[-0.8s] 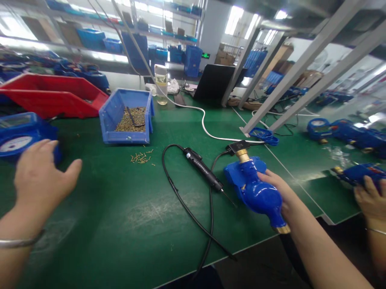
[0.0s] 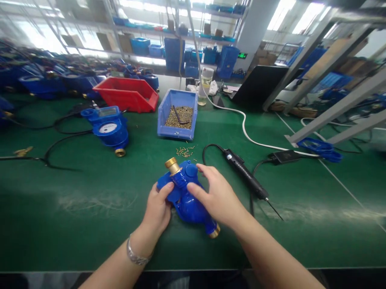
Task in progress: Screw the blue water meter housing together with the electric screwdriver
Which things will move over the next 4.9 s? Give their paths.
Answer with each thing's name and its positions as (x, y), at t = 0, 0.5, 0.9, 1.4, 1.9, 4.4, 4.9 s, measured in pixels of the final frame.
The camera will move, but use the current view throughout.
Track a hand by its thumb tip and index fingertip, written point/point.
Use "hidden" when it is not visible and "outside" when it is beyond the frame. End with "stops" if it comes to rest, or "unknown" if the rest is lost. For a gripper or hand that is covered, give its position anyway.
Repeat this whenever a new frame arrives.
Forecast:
blue water meter with brass fittings: (187, 197) (175, 197) (179, 199) (183, 201) (182, 200) (169, 183) (167, 182)
left hand: (175, 182)/(172, 178) (149, 177)/(156, 192) (171, 178)/(173, 192) (178, 186)/(182, 196) (180, 192)/(183, 198) (164, 187)/(162, 189) (158, 183)/(161, 186)
right hand: (185, 185)/(192, 165) (179, 198)/(171, 197) (183, 198)/(179, 203) (185, 209)/(188, 209) (180, 197)/(178, 200) (202, 176)/(202, 177) (181, 174)/(186, 176)

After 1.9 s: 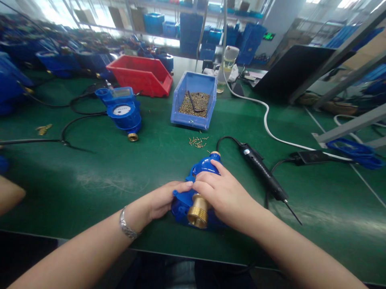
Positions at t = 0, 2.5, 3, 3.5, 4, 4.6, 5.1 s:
blue water meter with brass fittings: (198, 193) (184, 173) (182, 172) (181, 170) stops
left hand: (196, 184)/(198, 191) (178, 178)/(176, 178) (174, 173)/(176, 176) (174, 171)/(178, 175) stops
right hand: (197, 190)/(193, 193) (222, 171)/(219, 171) (197, 166)/(202, 168) (196, 169)/(199, 168) (206, 176)/(205, 176) (205, 196)/(207, 196) (217, 184)/(218, 178)

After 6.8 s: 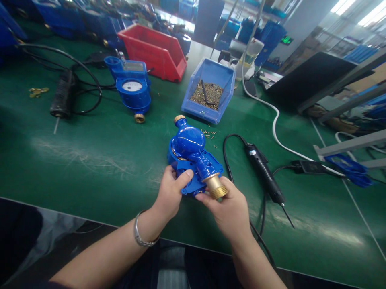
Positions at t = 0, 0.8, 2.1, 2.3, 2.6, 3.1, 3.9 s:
blue water meter with brass fittings: (193, 158) (205, 176) (204, 178) stops
black electric screwdriver: (264, 173) (339, 150) (285, 126) (279, 128) (279, 132) (337, 186) (289, 184)
left hand: (192, 168)/(185, 165) (200, 178)/(201, 179) (197, 176)/(199, 174) (197, 176)/(198, 173) (199, 177)/(199, 175) (199, 178)/(200, 179) (201, 180)/(196, 176)
right hand: (197, 192)/(206, 192) (304, 164)/(334, 145) (251, 138)/(257, 129) (249, 138)/(255, 129) (249, 140)/(255, 131) outside/(372, 142) (284, 180)/(292, 165)

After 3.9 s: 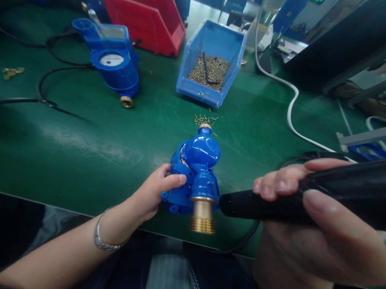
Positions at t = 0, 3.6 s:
blue water meter with brass fittings: (196, 174) (216, 179)
left hand: (190, 176)/(188, 169) (210, 191)/(205, 178)

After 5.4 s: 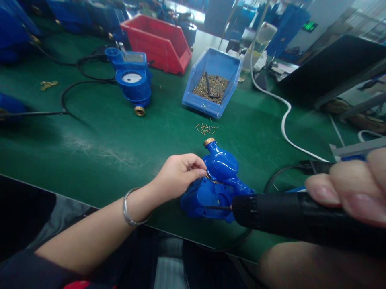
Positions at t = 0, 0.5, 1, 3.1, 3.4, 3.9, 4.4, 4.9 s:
blue water meter with brass fittings: (215, 185) (218, 184) (219, 184) (209, 174) (202, 172) (191, 183) (200, 196) (205, 201)
black electric screwdriver: hidden hidden hidden (272, 150) (260, 156) (262, 168) stops
left hand: (205, 173)/(205, 172) (208, 178)/(208, 183) (206, 186)/(197, 164) (192, 169)/(173, 140) (258, 190)/(247, 170) (227, 190)/(227, 185) (203, 186)/(208, 175) (210, 209)/(213, 193)

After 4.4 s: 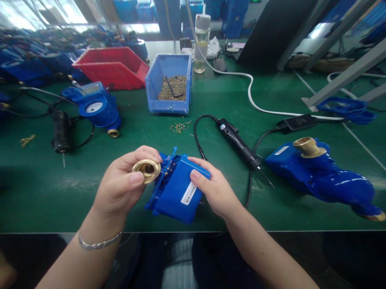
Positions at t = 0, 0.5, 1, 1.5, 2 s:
blue water meter with brass fittings: (172, 186) (179, 189) (178, 191) (181, 192) (190, 194)
left hand: (147, 175)/(158, 165) (158, 191)/(167, 178) (152, 195)/(162, 178) (160, 204)/(168, 187) (203, 266)/(197, 210)
right hand: (188, 171)/(186, 160) (192, 170)/(188, 161) (190, 174)/(187, 163) (191, 175)/(189, 163) (207, 190)/(199, 175)

